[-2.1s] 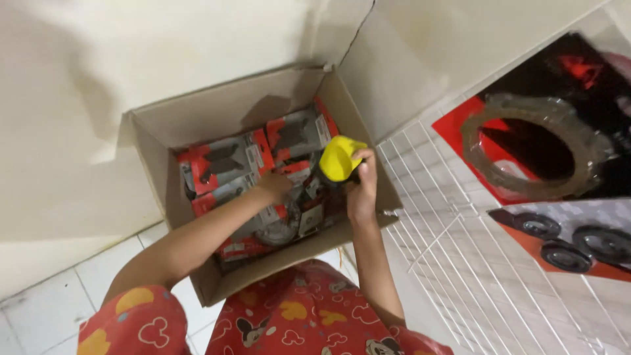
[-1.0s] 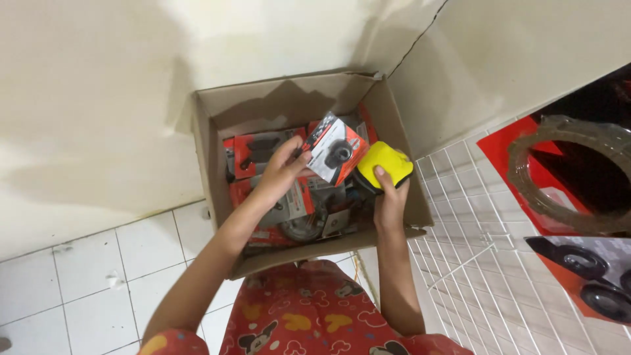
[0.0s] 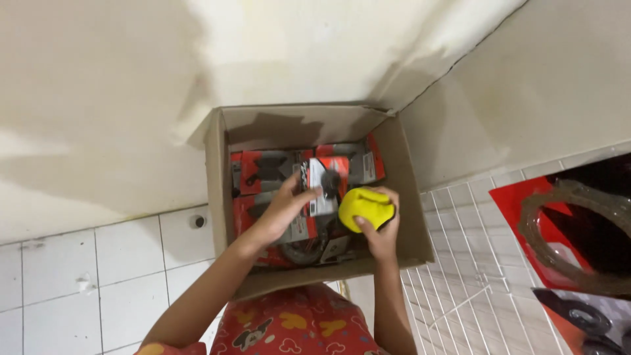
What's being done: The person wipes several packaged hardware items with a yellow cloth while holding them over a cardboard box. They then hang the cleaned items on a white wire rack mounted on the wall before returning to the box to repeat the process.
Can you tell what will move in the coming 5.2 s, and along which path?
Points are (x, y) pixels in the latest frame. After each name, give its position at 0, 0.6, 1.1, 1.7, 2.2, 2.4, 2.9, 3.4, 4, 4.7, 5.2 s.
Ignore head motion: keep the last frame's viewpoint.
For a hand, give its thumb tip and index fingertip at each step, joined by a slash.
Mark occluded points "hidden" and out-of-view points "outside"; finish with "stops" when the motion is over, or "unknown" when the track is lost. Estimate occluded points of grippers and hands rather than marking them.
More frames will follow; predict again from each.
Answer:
yellow and black cloth: (366, 208) (364, 213) (314, 220) (376, 183) (329, 184) (334, 177) (326, 199) (351, 180) (315, 192) (358, 183) (315, 216)
small red and white blister pack with round black part: (323, 184) (324, 194) (312, 190) (313, 179) (309, 198) (311, 199) (294, 167) (303, 176) (311, 173) (300, 186) (295, 200)
left hand: (322, 195)/(321, 176) (312, 165)/(329, 165) (290, 176)/(317, 159) (283, 147)/(314, 146) (300, 171)/(324, 168) (306, 163)/(331, 165) (268, 154)/(304, 133) (282, 146)/(313, 136) (291, 150)/(323, 151) (270, 157)/(308, 136) (294, 166)/(322, 147)
right hand: (355, 216)/(376, 189) (357, 215)/(374, 191) (307, 222)/(320, 202) (355, 188)/(383, 165) (325, 187)/(321, 180) (331, 179)/(325, 173) (320, 212)/(324, 185) (340, 185)/(353, 162) (308, 195)/(315, 178) (351, 188)/(357, 171) (320, 239)/(314, 235)

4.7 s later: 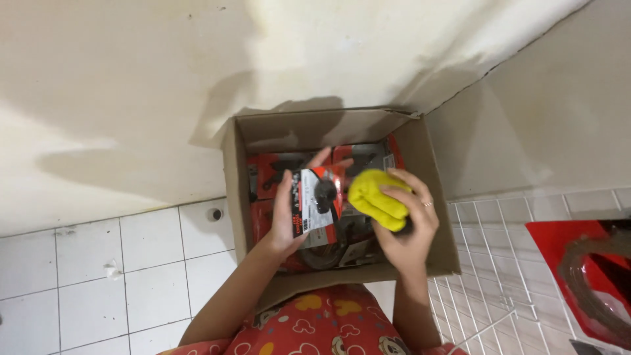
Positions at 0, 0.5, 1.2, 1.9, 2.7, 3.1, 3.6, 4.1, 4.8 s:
yellow and black cloth: (380, 199) (332, 230) (332, 222) (328, 246) (363, 249) (378, 233) (363, 224) (355, 205) (344, 193)
small red and white blister pack with round black part: (317, 198) (312, 211) (317, 210) (322, 208) (326, 223) (360, 202) (325, 214) (313, 201) (309, 206)
left hand: (289, 166)/(328, 145) (313, 175)/(343, 156) (325, 181)/(355, 161) (300, 174)/(334, 148) (307, 182)/(347, 162) (306, 178)/(322, 154) (303, 235)/(298, 157) (285, 188)/(323, 146) (277, 174)/(336, 158)
right hand: (371, 203)/(379, 188) (336, 256)/(329, 249) (323, 253)/(317, 243) (329, 264)/(321, 258) (350, 239)/(357, 224) (370, 222)/(376, 217) (340, 228)/(346, 221) (342, 217)/(368, 189) (326, 199)/(339, 185)

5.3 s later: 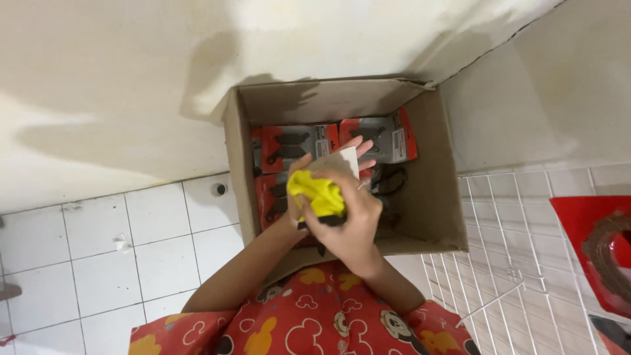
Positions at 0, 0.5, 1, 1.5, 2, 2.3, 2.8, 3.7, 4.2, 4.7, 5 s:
yellow and black cloth: (317, 195) (329, 196) (327, 213) (343, 206) (333, 195) (327, 200) (319, 202) (346, 196) (351, 184) (341, 177) (360, 162)
small red and white blister pack with round black part: (330, 172) (323, 174) (315, 177) (313, 178) (317, 179) (316, 174) (324, 178) (310, 171) (307, 173) (313, 186) (317, 185)
left hand: (306, 154)/(354, 137) (303, 161)/(352, 135) (280, 148)/(339, 129) (283, 152)/(342, 126) (280, 141)/(343, 134) (280, 142)/(329, 133) (287, 152)/(350, 149) (267, 146)/(322, 123) (264, 153)/(318, 124) (285, 157)/(320, 146) (283, 155)/(321, 147)
right hand: (304, 193)/(318, 174) (319, 190)/(334, 170) (317, 211)/(327, 196) (331, 209)/(342, 189) (325, 197)/(332, 183) (315, 205)/(316, 203) (319, 209)/(311, 202) (334, 199)/(343, 182) (334, 186)/(345, 171) (324, 179)/(340, 165) (340, 163)/(354, 150)

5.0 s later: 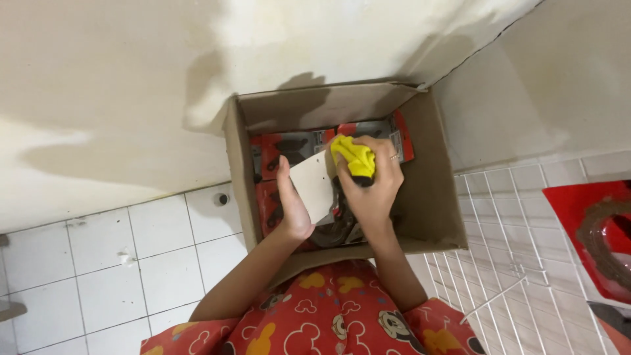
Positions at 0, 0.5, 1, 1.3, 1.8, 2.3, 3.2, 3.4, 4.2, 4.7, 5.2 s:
yellow and black cloth: (354, 159) (326, 187) (326, 192) (340, 173) (343, 174) (356, 165) (324, 203) (353, 168) (326, 183) (365, 190) (367, 169)
small red and white blister pack with round black part: (314, 184) (332, 165) (321, 165) (311, 189) (313, 186) (320, 186) (317, 171) (318, 188) (344, 169) (319, 182) (324, 188)
left hand: (279, 156)/(317, 148) (292, 161)/(337, 150) (289, 142)/(330, 138) (296, 157)/(327, 147) (290, 148)/(333, 142) (295, 155)/(328, 150) (282, 157)/(334, 139) (298, 158)/(328, 146) (299, 167)/(356, 162) (283, 158)/(334, 134) (299, 161)/(334, 154)
right hand: (335, 161)/(347, 147) (315, 185)/(326, 169) (311, 188)/(325, 174) (323, 171)/(339, 158) (328, 175)/(342, 162) (338, 165)/(353, 154) (312, 200)/(323, 184) (334, 168)/(349, 156) (312, 182)/(323, 169) (349, 187)/(361, 178) (350, 167)/(364, 157)

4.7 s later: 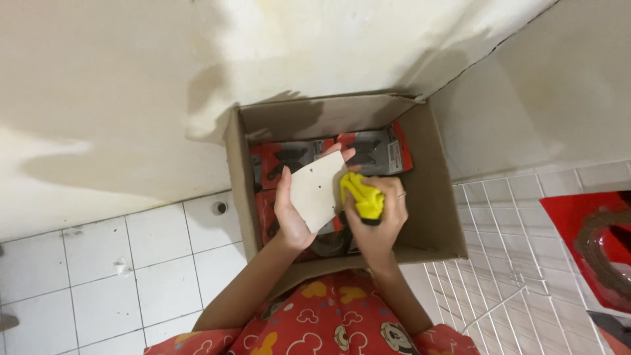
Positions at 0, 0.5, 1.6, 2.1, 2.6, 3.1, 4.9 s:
yellow and black cloth: (363, 197) (363, 177) (354, 184) (327, 214) (357, 184) (336, 217) (365, 250)
small red and white blister pack with round black part: (318, 189) (323, 195) (319, 187) (321, 181) (339, 180) (331, 183) outside
left hand: (283, 165)/(333, 142) (299, 169)/(333, 162) (287, 155)/(330, 152) (292, 163)/(336, 145) (337, 187)/(355, 156) (304, 183)/(341, 166) outside
right hand: (347, 194)/(359, 185) (349, 175)/(363, 165) (339, 184)/(353, 170) (313, 212)/(326, 199) (340, 178)/(352, 166) (320, 212)/(337, 202) outside

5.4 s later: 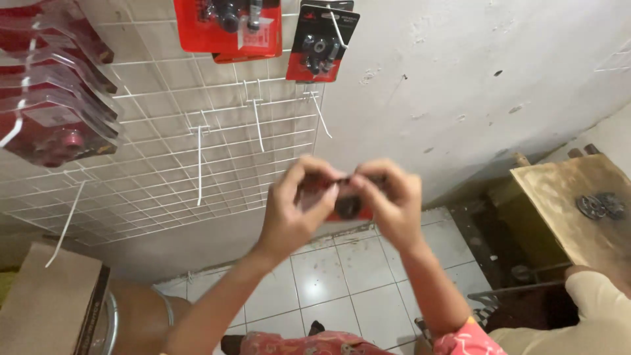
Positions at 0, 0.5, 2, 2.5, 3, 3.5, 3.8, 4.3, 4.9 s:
small red and white blister pack with round black part: (341, 198) (327, 89) (340, 96) (340, 96) hidden hidden hidden hidden hidden
left hand: (338, 188)/(336, 175) (320, 52)/(315, 31) (315, 99)/(294, 58) (185, 219)/(187, 213) outside outside outside outside outside
right hand: (353, 176)/(354, 177) (346, 32)/(348, 27) (445, 39)/(471, 8) (287, 250)/(292, 267) outside outside outside outside outside

